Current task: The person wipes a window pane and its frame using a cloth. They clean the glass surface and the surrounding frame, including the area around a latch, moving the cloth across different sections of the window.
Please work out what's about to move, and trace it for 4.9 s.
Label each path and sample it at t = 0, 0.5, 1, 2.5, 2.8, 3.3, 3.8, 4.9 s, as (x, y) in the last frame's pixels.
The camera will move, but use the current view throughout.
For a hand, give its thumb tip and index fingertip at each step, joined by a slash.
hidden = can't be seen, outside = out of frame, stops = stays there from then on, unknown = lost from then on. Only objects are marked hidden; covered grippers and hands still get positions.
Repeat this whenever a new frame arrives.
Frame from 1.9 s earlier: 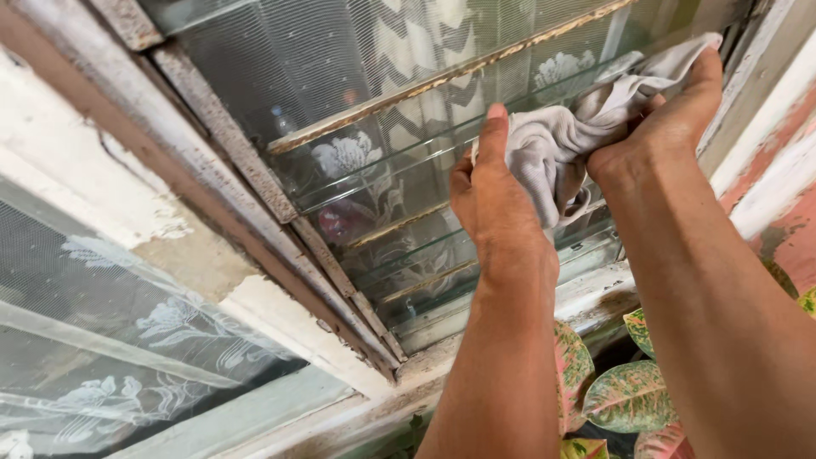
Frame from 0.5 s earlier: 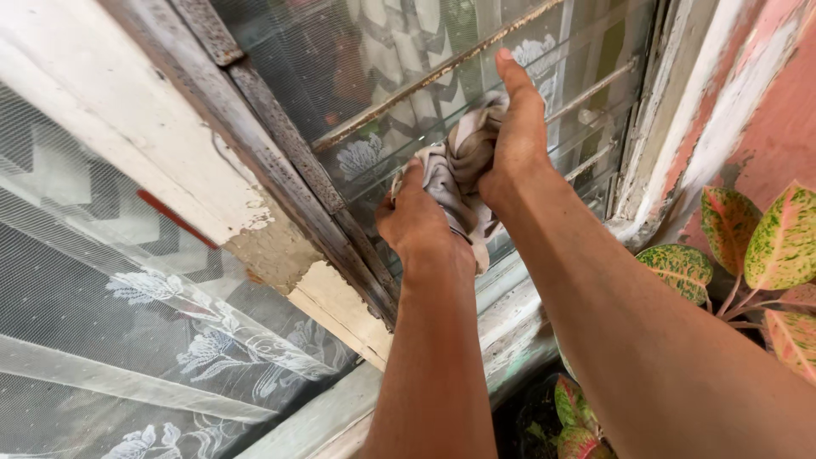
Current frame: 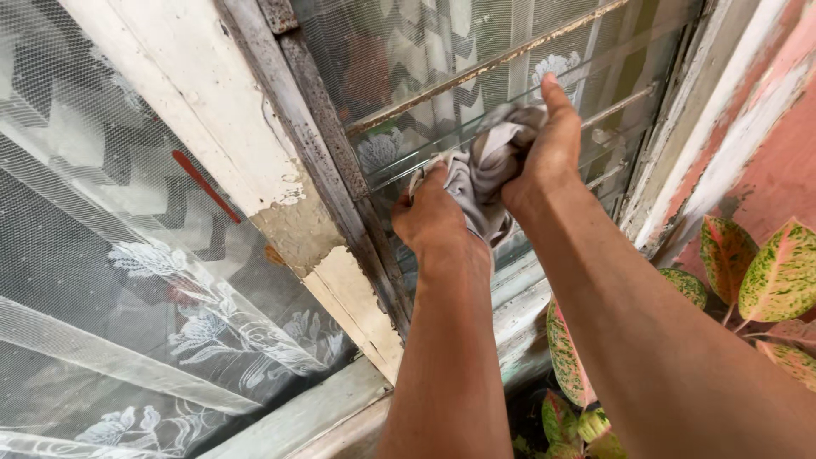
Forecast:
light grey cloth: (482, 172) (450, 178) (429, 184) (439, 181) (478, 177) (520, 156) (574, 122) (571, 138)
left hand: (439, 165)/(421, 177) (406, 189)/(420, 191) (384, 206)/(404, 205) (392, 181)/(403, 176) (423, 176)/(428, 172) (477, 147)/(471, 144) (546, 105)/(529, 106) (535, 136)/(532, 128)
right hand: (555, 81)/(515, 115) (480, 97)/(449, 136) (454, 122)/(427, 142) (461, 143)/(449, 143) (535, 113)/(525, 107) (584, 92)/(545, 92) (613, 71)/(603, 72) (621, 87)/(600, 89)

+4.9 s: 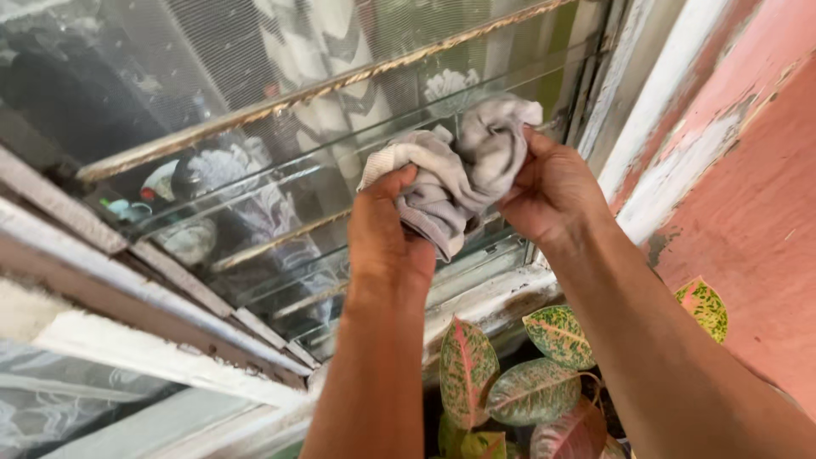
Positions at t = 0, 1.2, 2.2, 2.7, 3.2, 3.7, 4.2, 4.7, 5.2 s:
light grey cloth: (453, 172) (344, 207) (275, 243) (303, 242) (376, 210) (436, 168) (459, 189) (518, 150) (481, 205)
left hand: (405, 168)/(405, 158) (232, 259)/(256, 248) (176, 285)/(246, 250) (193, 281)/(267, 253) (277, 246)/(339, 234) (336, 204)/(385, 237) (368, 197)/(431, 216) (392, 181)/(422, 226) (452, 256)/(438, 238)
right hand: (516, 116)/(493, 117) (354, 181)/(361, 175) (216, 275)/(201, 245) (253, 286)/(236, 261) (313, 245)/(325, 202) (393, 179)/(438, 144) (409, 198)/(448, 163) (465, 127)/(513, 113) (518, 188)/(486, 210)

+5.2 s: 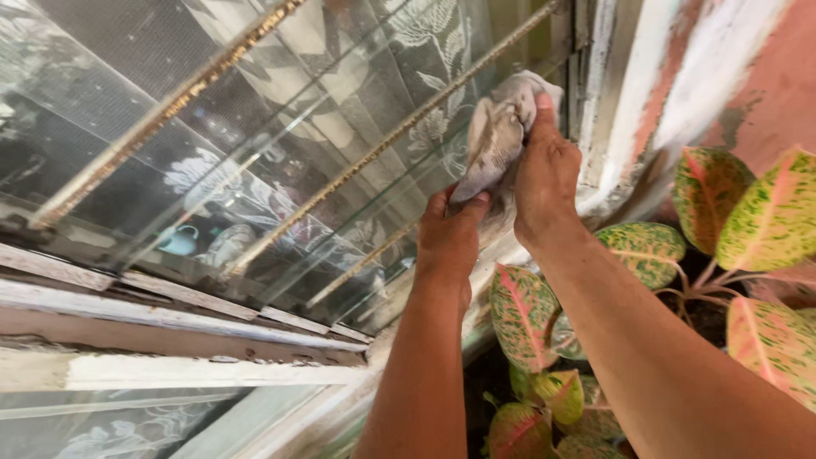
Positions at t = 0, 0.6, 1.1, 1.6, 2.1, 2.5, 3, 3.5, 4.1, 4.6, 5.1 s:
light grey cloth: (504, 134) (471, 229) (471, 243) (474, 240) (461, 226) (458, 211) (466, 192) (479, 187) (511, 161) (551, 132) (536, 142)
left hand: (480, 197)/(464, 181) (390, 215)/(414, 231) (403, 192)/(422, 198) (418, 190)/(423, 189) (411, 190)/(427, 187) (412, 191)/(424, 181) (424, 175)/(440, 165) (414, 188)/(432, 169) (473, 154)/(475, 147) (503, 122)/(512, 117) (491, 133)/(506, 129)
right hand: (543, 103)/(511, 138) (515, 178)/(530, 137) (482, 200)/(477, 205) (461, 158)/(469, 176) (454, 165)/(460, 171) (467, 159)/(452, 163) (471, 140)/(460, 146) (505, 125)/(490, 132) (527, 122)/(510, 122) (612, 83)/(570, 83) (570, 88)/(552, 93)

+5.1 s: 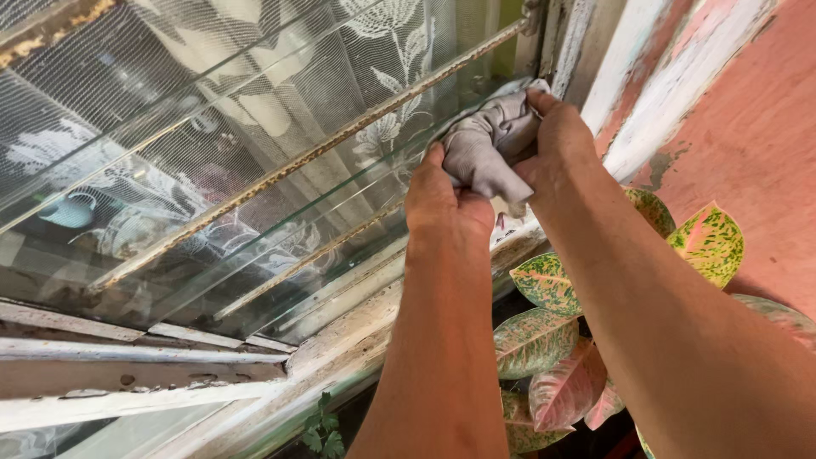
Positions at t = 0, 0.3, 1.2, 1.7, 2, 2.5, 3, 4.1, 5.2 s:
light grey cloth: (491, 147) (479, 147) (372, 201) (298, 237) (277, 250) (260, 257) (274, 269) (412, 189) (452, 125)
left hand: (446, 132)/(461, 130) (428, 136)/(444, 131) (330, 203)/(343, 190) (261, 248)/(273, 228) (236, 268)/(250, 247) (234, 277)/(249, 256) (239, 297)/(252, 279) (332, 221)/(346, 219) (375, 192)/(397, 200)
right hand: (528, 94)/(510, 97) (510, 96)/(497, 107) (391, 162)/(378, 169) (321, 204)/(309, 210) (297, 222)/(289, 224) (269, 229)/(283, 232) (233, 261)/(243, 250) (383, 224)/(405, 149) (418, 152)/(449, 89)

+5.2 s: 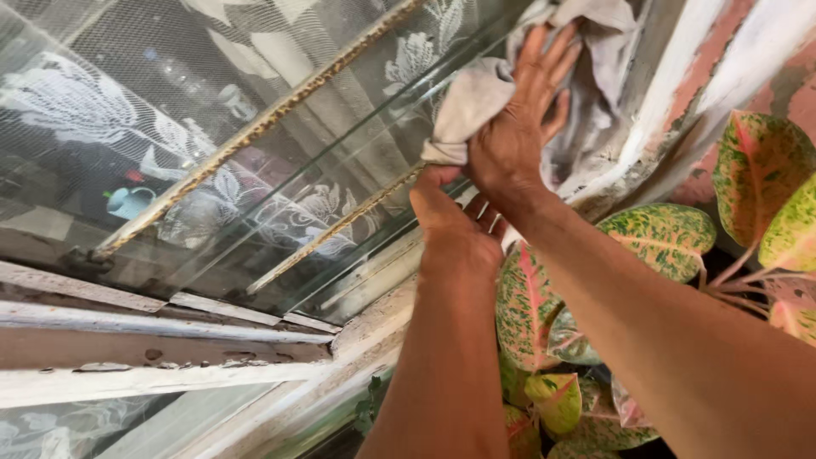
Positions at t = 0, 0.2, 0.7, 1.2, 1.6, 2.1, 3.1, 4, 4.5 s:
light grey cloth: (542, 83) (561, 88) (503, 158) (412, 208) (348, 246) (358, 261) (386, 238) (350, 229) (326, 239)
left hand: (449, 167)/(471, 177) (450, 170)/(456, 179) (350, 219)/(377, 228) (276, 301)/(313, 288) (252, 297)/(284, 271) (272, 301)/(292, 271) (278, 268)/(332, 262) (293, 299)/(311, 266) (303, 285)/(321, 294)
right hand: (497, 120)/(543, 36) (524, 71)/(595, 31) (454, 160)/(516, 118) (367, 248)/(363, 182) (330, 305)/(277, 256) (363, 307)/(310, 283) (374, 256)/(330, 234) (325, 239)/(306, 225) (325, 265)/(283, 247)

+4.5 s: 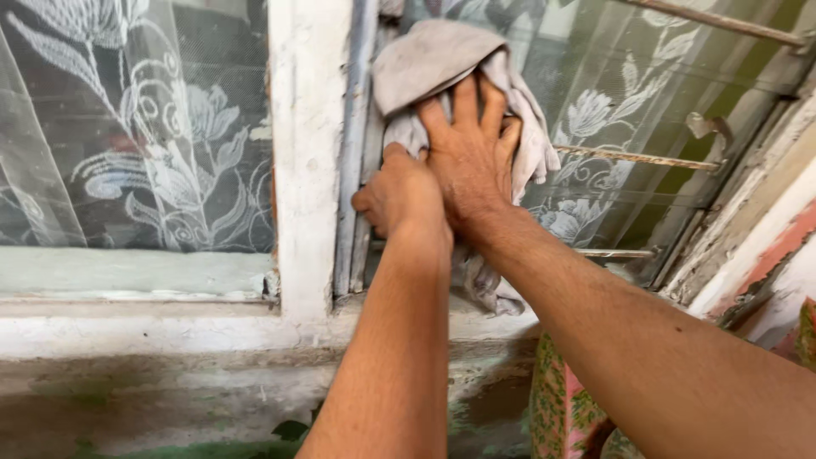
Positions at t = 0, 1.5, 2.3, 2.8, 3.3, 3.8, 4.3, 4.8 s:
light grey cloth: (462, 115) (499, 108) (575, 94) (555, 83) (537, 74) (549, 109) (600, 132) (561, 95)
left hand: (398, 143)/(370, 198) (486, 129)/(440, 47) (477, 59)/(415, 28) (468, 47)/(408, 25) (491, 92)/(433, 47) (536, 124)/(501, 75) (524, 34)/(471, 6) (535, 60)/(526, 12)
right hand: (417, 157)/(413, 90) (441, 162)/(433, 87) (544, 56)/(552, 6) unknown

